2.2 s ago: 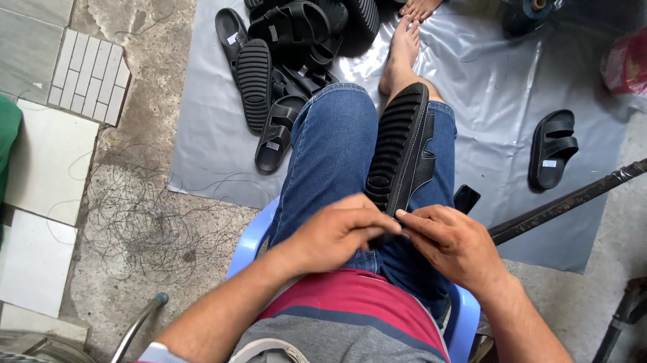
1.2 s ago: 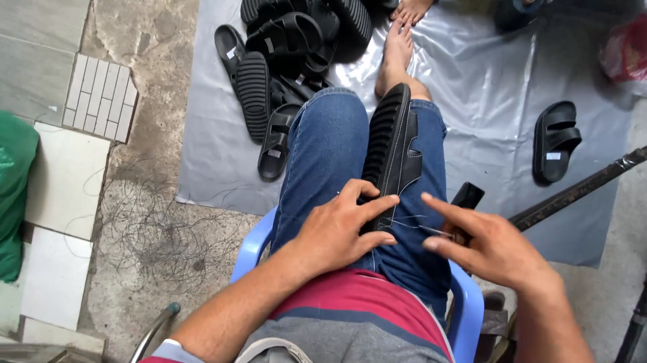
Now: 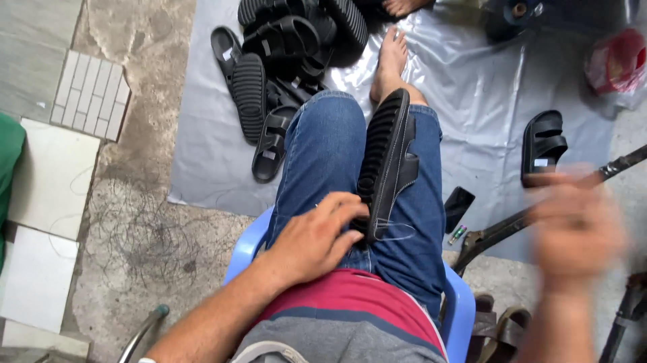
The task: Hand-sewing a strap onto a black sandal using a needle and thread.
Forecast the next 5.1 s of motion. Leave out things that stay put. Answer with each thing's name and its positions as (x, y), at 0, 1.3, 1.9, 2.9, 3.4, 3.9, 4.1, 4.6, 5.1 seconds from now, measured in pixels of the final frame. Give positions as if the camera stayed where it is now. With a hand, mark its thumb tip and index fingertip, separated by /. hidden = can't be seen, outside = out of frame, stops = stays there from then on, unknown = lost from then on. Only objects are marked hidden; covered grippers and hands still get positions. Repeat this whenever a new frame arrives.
black sandal with white stitching: (388, 166) (385, 168) (387, 169) (391, 164) (391, 167) (395, 165) (395, 162) (393, 183) (383, 180)
thin sewing thread: (396, 231) hidden hidden (296, 195) (296, 195) (296, 195) (296, 195) (296, 195) (351, 239)
left hand: (356, 238)/(364, 219) (280, 182)/(297, 182) (359, 222)/(374, 200) (375, 239)/(382, 181) (373, 241)/(384, 183) (376, 239)/(387, 180) (378, 238)/(388, 178) (358, 266)/(368, 206) (330, 248)/(331, 245)
right hand: (546, 201)/(542, 185) (394, 209)/(390, 200) (396, 216)/(393, 208) (412, 227)/(391, 213) (416, 231)/(390, 214) (404, 225)/(392, 214) (396, 221)/(389, 211) (383, 251)/(372, 239) (390, 240)/(378, 232)

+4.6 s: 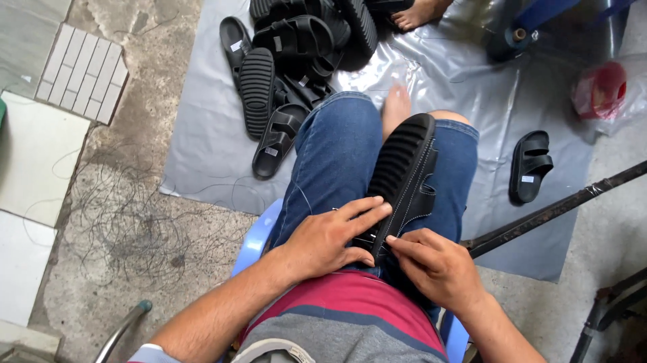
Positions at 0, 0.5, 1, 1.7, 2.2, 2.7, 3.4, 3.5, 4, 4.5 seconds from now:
sewing awl: hidden hidden hidden (437, 248) (409, 244) (414, 242) (421, 237) (422, 240) hidden hidden
thin sewing thread: (305, 200) (362, 238) (381, 237) (409, 236) (392, 236) (428, 233) hidden hidden hidden hidden
left hand: (373, 265)/(387, 206) (347, 246)/(347, 243) (370, 236)/(379, 215) (401, 246)/(403, 233) (384, 257)/(389, 251) (371, 252)/(385, 239) (388, 271)/(395, 225) (382, 256)/(386, 215) (271, 192)/(280, 205) (286, 180)/(287, 176)
right hand: (398, 252)/(389, 239) (405, 241)/(394, 232) (404, 244)/(393, 231) (436, 258)/(424, 219) (404, 248)/(404, 243) (609, 222)/(610, 212) (400, 226)/(399, 220) (400, 229)/(399, 223) (473, 232)/(472, 233) (437, 237)/(434, 241)

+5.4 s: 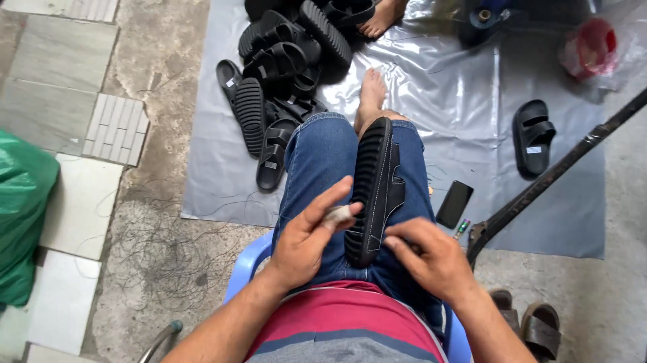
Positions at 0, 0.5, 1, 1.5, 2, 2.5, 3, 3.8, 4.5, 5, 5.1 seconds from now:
black sandal with white stitching: (375, 192) (387, 178) (373, 182) (370, 181) (370, 185) (371, 178) (367, 176) (370, 175) stops
sewing awl: (412, 247) (398, 236) hidden hidden hidden hidden hidden hidden hidden (423, 246) (422, 246)
thin sewing thread: (373, 242) (373, 242) hidden hidden hidden hidden hidden hidden hidden (393, 230) (395, 234)
left hand: (335, 223)/(345, 189) (363, 218)/(374, 174) (359, 244)/(361, 194) (360, 248)/(361, 197) (359, 249)/(362, 197) (363, 249)/(365, 196) (355, 235)/(354, 203) (367, 243)/(374, 239) (352, 230)/(377, 215) (379, 244)/(381, 219) (379, 237)/(379, 227)
right hand: (389, 244)/(387, 240) (372, 229)/(379, 220) (396, 230)/(373, 217) (397, 237)/(373, 225) (399, 244)/(372, 226) (388, 241)/(375, 230) (385, 230)/(375, 219) (391, 237)/(378, 224) (416, 250)/(392, 225) (406, 253)/(395, 210) (400, 257)/(397, 207)

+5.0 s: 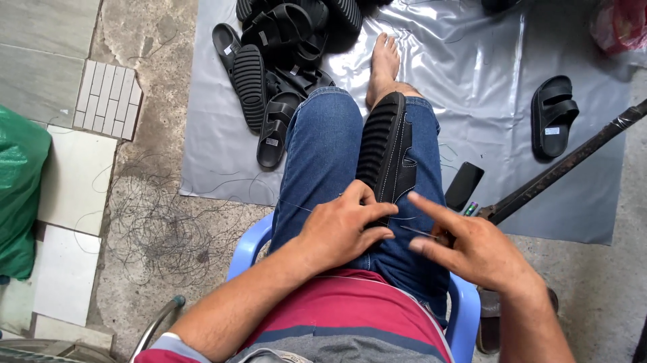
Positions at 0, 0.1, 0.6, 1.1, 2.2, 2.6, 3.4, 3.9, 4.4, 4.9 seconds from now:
black sandal with white stitching: (387, 165) (387, 165) (386, 166) (383, 167) (375, 159) (379, 162) (373, 160) (377, 159) (379, 160) (383, 155)
sewing awl: (437, 237) (435, 237) hidden hidden (402, 205) (407, 203) hidden hidden hidden hidden
thin sewing thread: (404, 219) (407, 223) (384, 224) (369, 218) (365, 217) (350, 206) (320, 185) (289, 181) hidden hidden
left hand: (390, 234)/(393, 208) (390, 227)/(391, 216) (377, 238)/(382, 232) (373, 240)/(376, 236) (330, 224)/(333, 222) (331, 215)/(348, 207) (250, 148)/(249, 144) (365, 225)/(370, 166) (365, 231)/(373, 168) (369, 227)/(375, 161)
right hand: (418, 244)/(408, 198) (411, 248)/(410, 194) (393, 234)/(394, 237) (485, 251)/(483, 203) (384, 207)/(381, 198) (383, 198)/(381, 191) (413, 214)/(388, 193) (410, 213)/(383, 200) (411, 219)/(384, 199) (402, 212)/(389, 199)

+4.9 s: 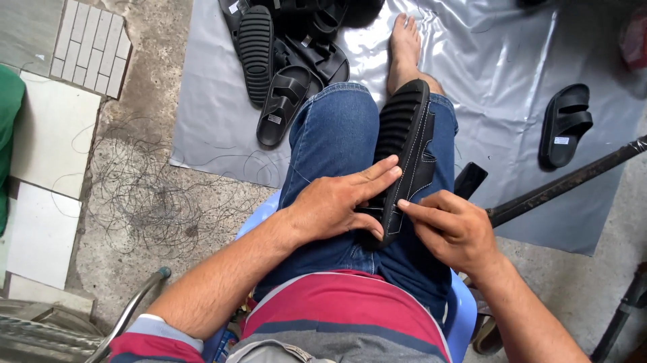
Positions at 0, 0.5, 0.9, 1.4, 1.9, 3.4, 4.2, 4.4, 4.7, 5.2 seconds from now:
black sandal with white stitching: (406, 161) (405, 160) (406, 162) (404, 159) (405, 159) (404, 161) (399, 164) (403, 161) (422, 169) (420, 185)
thin sewing thread: hidden hidden hidden hidden hidden (431, 218) (411, 221) (426, 218) (412, 234) hidden
left hand: (383, 237)/(399, 168) (389, 240)/(404, 167) (390, 239)/(406, 172) (388, 234)/(403, 168) (391, 236)/(405, 170) (408, 234)/(414, 201) (386, 241)/(388, 235) (387, 240)/(391, 236) (388, 241)/(400, 226) (367, 303)/(382, 318)
right hand: (416, 222)/(405, 208) (413, 217)/(406, 207) (426, 224)/(408, 207) (421, 219)/(408, 205) (413, 215)/(408, 203) (468, 232)/(446, 203) (550, 212)/(550, 219) (584, 224)/(587, 214) (417, 229)/(416, 220) (415, 217)/(417, 212)

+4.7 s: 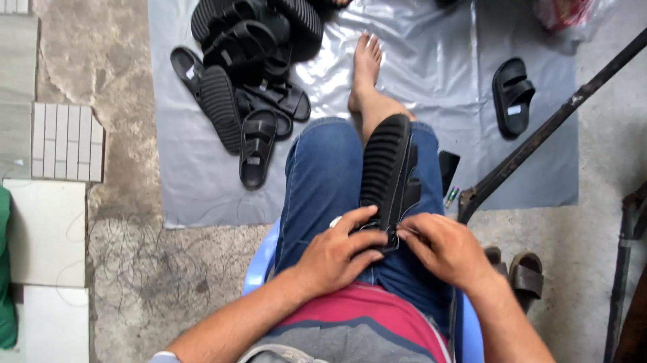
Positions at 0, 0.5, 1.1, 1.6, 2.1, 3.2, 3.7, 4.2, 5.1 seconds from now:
black sandal with white stitching: (389, 183) (392, 198) (389, 195) (379, 192) (400, 181) hidden hidden hidden (377, 201)
sewing awl: (412, 233) (418, 228) (417, 229) (418, 232) (419, 234) hidden hidden hidden (465, 218)
thin sewing thread: (395, 242) hidden hidden hidden hidden (252, 289) (252, 289) (252, 289) hidden
dark gray rectangular block: hidden hidden hidden hidden hidden outside outside (255, 327) (339, 202)
left hand: (378, 253)/(384, 237) (366, 315)/(381, 325) (364, 245)/(373, 221) (379, 262)/(365, 209) (391, 267)/(384, 218) (139, 305)/(141, 300) (257, 299)/(259, 293) (235, 319)/(233, 319) (313, 226)/(311, 196)
right hand: (401, 235)/(398, 227) (396, 225)/(396, 221) (394, 222)/(394, 220) (389, 244)/(392, 218) (390, 237)/(396, 217) unknown

